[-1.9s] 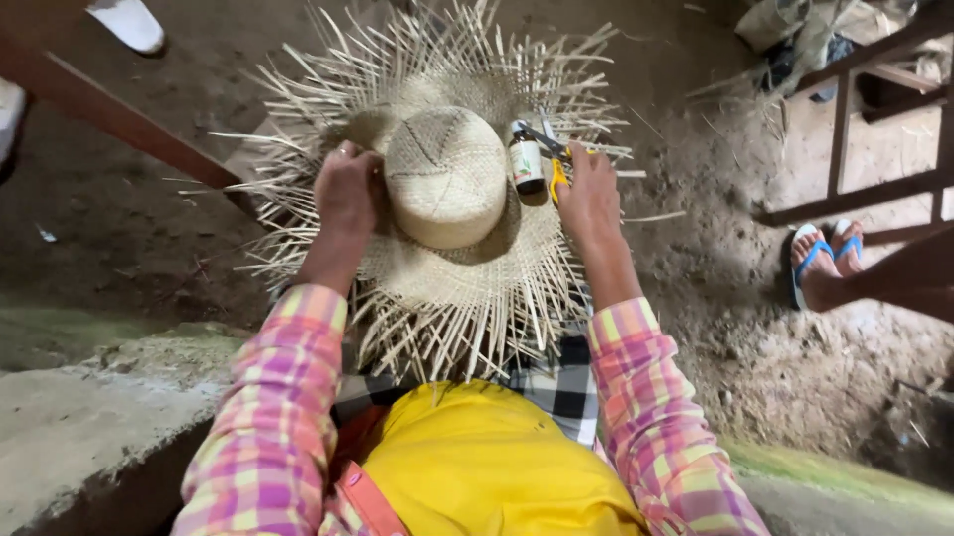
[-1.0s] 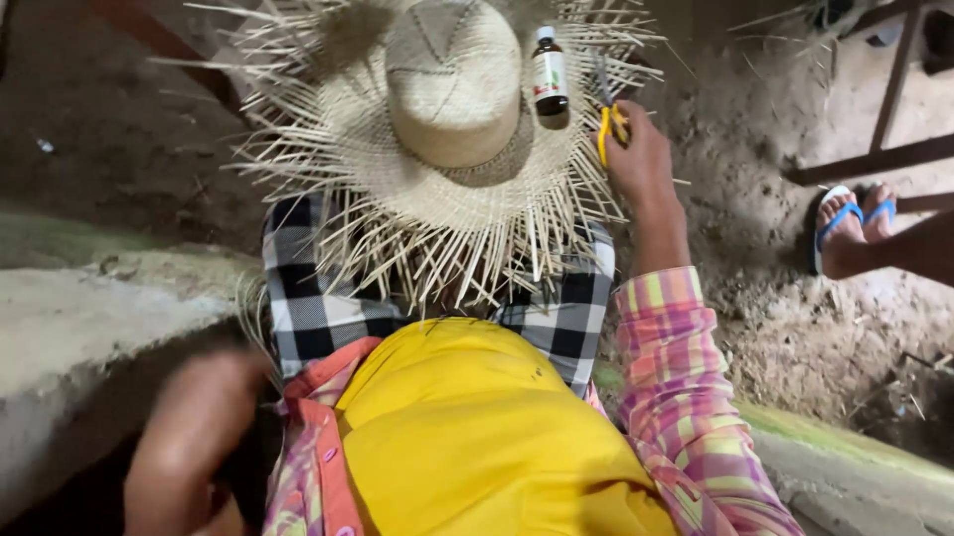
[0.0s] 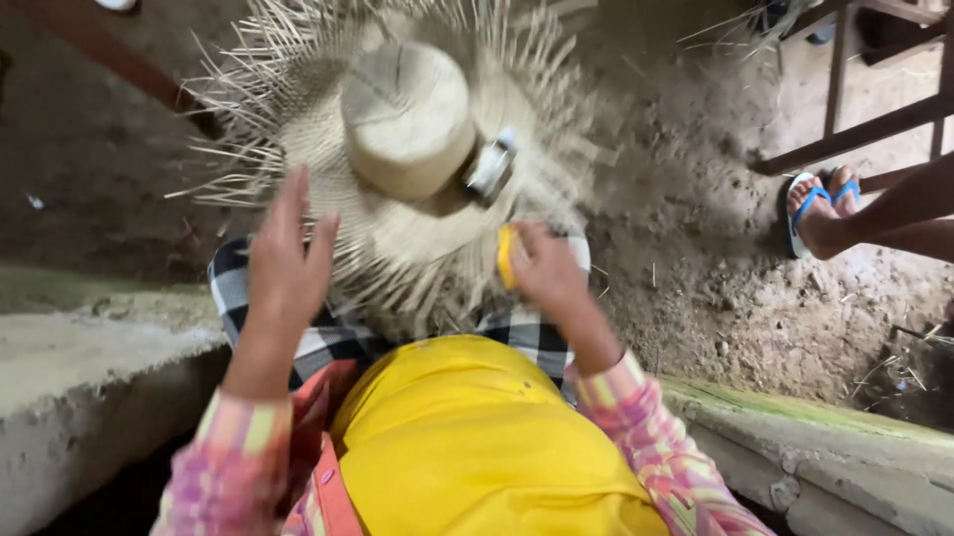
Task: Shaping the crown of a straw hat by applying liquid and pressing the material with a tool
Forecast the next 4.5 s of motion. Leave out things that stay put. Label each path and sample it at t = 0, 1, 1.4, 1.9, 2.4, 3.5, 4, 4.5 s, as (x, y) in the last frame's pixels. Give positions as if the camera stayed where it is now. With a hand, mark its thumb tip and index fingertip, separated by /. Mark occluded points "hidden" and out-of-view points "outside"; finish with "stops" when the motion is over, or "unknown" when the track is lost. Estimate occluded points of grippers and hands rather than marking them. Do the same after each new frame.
woven straw hat with frayed brim: (408, 131) (408, 131) (408, 131) (408, 131) (408, 131) (389, 94) (395, 117) (392, 102)
yellow-handled scissors: (508, 250) (584, 274) (426, 254) (245, 363) hidden hidden hidden hidden
small brown bottle with white cap: (490, 167) (422, 185) (411, 185) (401, 195) (457, 174) (499, 45) (480, 136) (468, 75)
left hand: (337, 213)/(308, 170) (404, 165)/(419, 150) (454, 246)/(449, 196) (249, 375)/(242, 383) (279, 363)/(264, 382) (530, 194)/(522, 148) (535, 233)/(541, 234) (529, 227)/(519, 241)
right hand: (511, 250)/(512, 225) (581, 319)/(576, 262) (451, 303)/(441, 277) (430, 223)/(421, 182) (455, 182)/(456, 159) outside (479, 116)/(475, 137) (478, 59)/(456, 88)

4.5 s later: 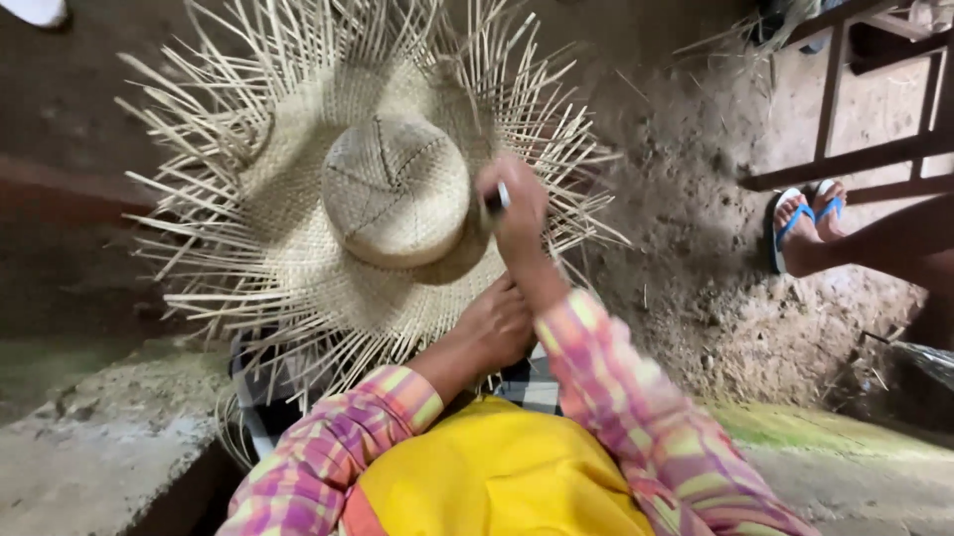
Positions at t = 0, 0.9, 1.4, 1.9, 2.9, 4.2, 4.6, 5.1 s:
small brown bottle with white cap: (493, 205) (480, 232) (483, 266) (477, 159) (492, 196) (476, 154) (489, 155) (492, 199)
left hand: (546, 321)/(534, 331) (553, 311)/(544, 324) (551, 311)/(544, 321) (407, 243)/(361, 202) (508, 345)/(525, 310) (498, 343)/(519, 294) (535, 287)/(546, 250) (550, 321)/(532, 330)
right hand: (500, 171)/(474, 197) (500, 211)/(481, 224) (500, 237)/(483, 250) (484, 128)/(467, 141) (502, 170)/(480, 187) (489, 120)/(476, 149) (488, 94)/(476, 116) (497, 176)/(478, 194)

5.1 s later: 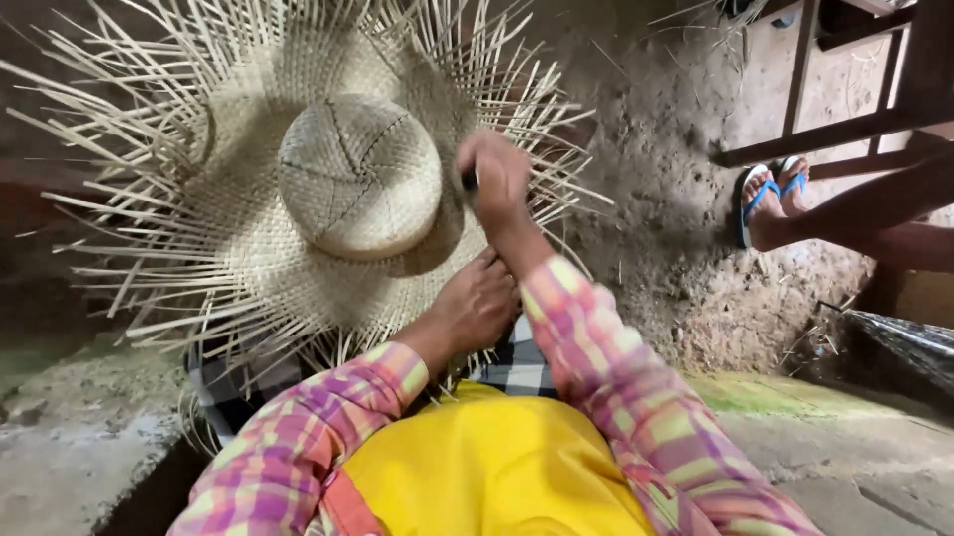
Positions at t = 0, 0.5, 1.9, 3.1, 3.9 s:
woven straw hat with frayed brim: (361, 180) (365, 171) (360, 160) (358, 159) (359, 141)
small brown bottle with white cap: (471, 180) (477, 200) (440, 89) (443, 108) (472, 106)
left hand: (530, 305)/(511, 313) (522, 296)/(508, 305) (514, 287)/(508, 287) (516, 291)/(509, 291) (484, 309)/(503, 292)
right hand: (475, 154)/(455, 173) (486, 168)/(463, 189) (459, 55)/(438, 82) (456, 87)/(439, 98) (451, 43)/(444, 83)

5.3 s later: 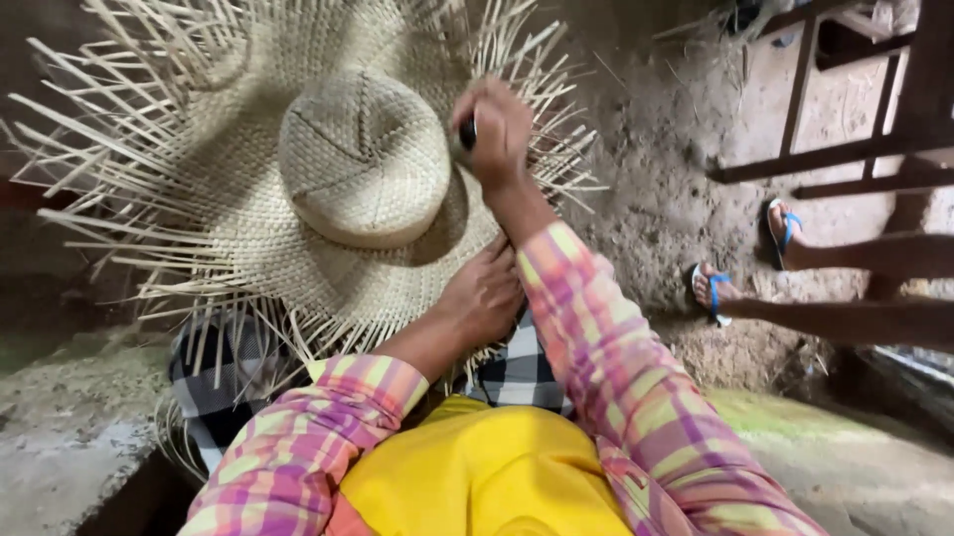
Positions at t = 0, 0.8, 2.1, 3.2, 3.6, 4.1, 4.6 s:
woven straw hat with frayed brim: (365, 162) (366, 160) (363, 159) (321, 184) (323, 180) (333, 188) (334, 186)
small brown bottle with white cap: (467, 137) (460, 132) (482, 219) (480, 243) (479, 253) (423, 174) (450, 233)
left hand: (535, 288)/(515, 301) (522, 294)/(524, 289) (523, 286)/(503, 303) (556, 255)/(538, 190) (545, 319)/(512, 295) (512, 323)/(514, 312) (526, 321)/(499, 320)
right hand: (476, 110)/(453, 129) (466, 109)/(453, 125) (493, 188)/(469, 200) (462, 334)/(469, 333) (484, 207)/(467, 231) (434, 138)/(417, 172) (451, 197)/(437, 223)

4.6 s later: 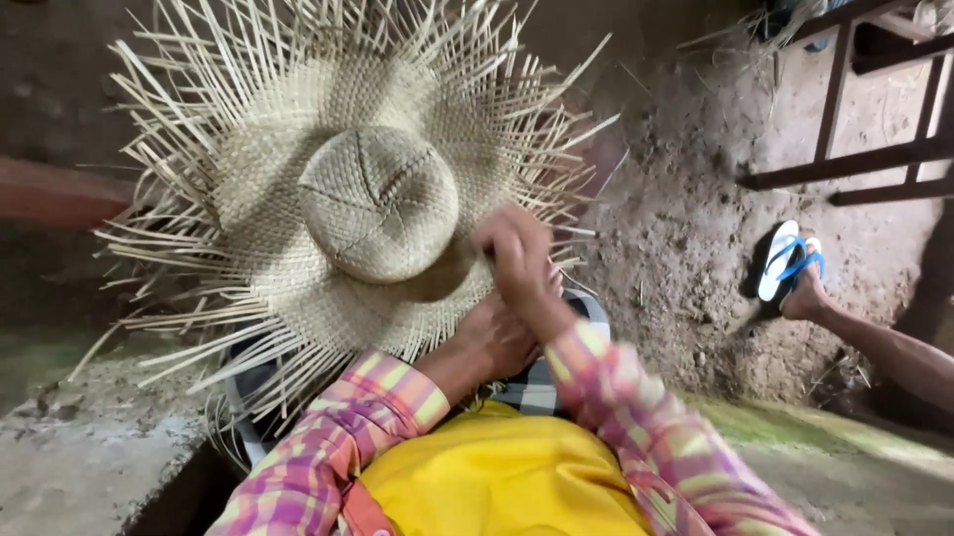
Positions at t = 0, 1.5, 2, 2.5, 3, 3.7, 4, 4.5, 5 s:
woven straw hat with frayed brim: (379, 205) (370, 203) (374, 205) (369, 202) (369, 201) (369, 200) (372, 206) (371, 224) (375, 222)
small brown bottle with white cap: (489, 250) (494, 144) (568, 262) (550, 259) (545, 261) (554, 262) (588, 296) (512, 274) (462, 156)
left hand: (560, 334)/(533, 333) (551, 361)/(553, 311) (503, 283)/(499, 245) (508, 285)/(497, 236) (507, 284)/(498, 233) (504, 277)/(497, 231) (578, 227)/(551, 168) (555, 312)/(552, 310) (555, 317)/(561, 303)
right hand: (490, 216)/(476, 241) (481, 99)/(485, 114) (535, 266)/(536, 264) (523, 253)/(529, 256) (525, 251)/(532, 254) (527, 254)/(532, 254) (582, 259)/(576, 273) (514, 238)/(492, 257) (469, 127)/(449, 155)

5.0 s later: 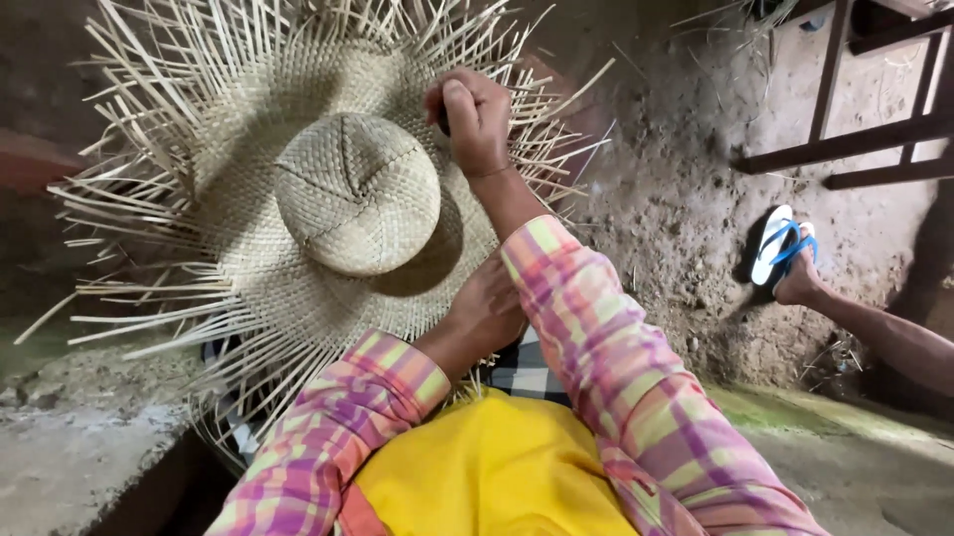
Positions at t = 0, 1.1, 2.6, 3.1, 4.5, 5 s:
woven straw hat with frayed brim: (358, 195) (360, 191) (369, 195) (368, 192) (319, 166) (326, 172)
small brown bottle with white cap: (444, 122) (435, 122) (467, 212) (461, 155) (460, 138) (464, 207)
left hand: (544, 293)/(549, 279) (530, 284)/(531, 295) (541, 284)/(553, 271) (543, 291)/(559, 270) (437, 279)/(453, 220) (543, 309)/(518, 276)
right hand: (451, 90)/(431, 122) (445, 99)/(438, 103) (470, 170)/(456, 184) (462, 127)/(450, 135) (452, 89)/(439, 96) (469, 183)/(454, 184)

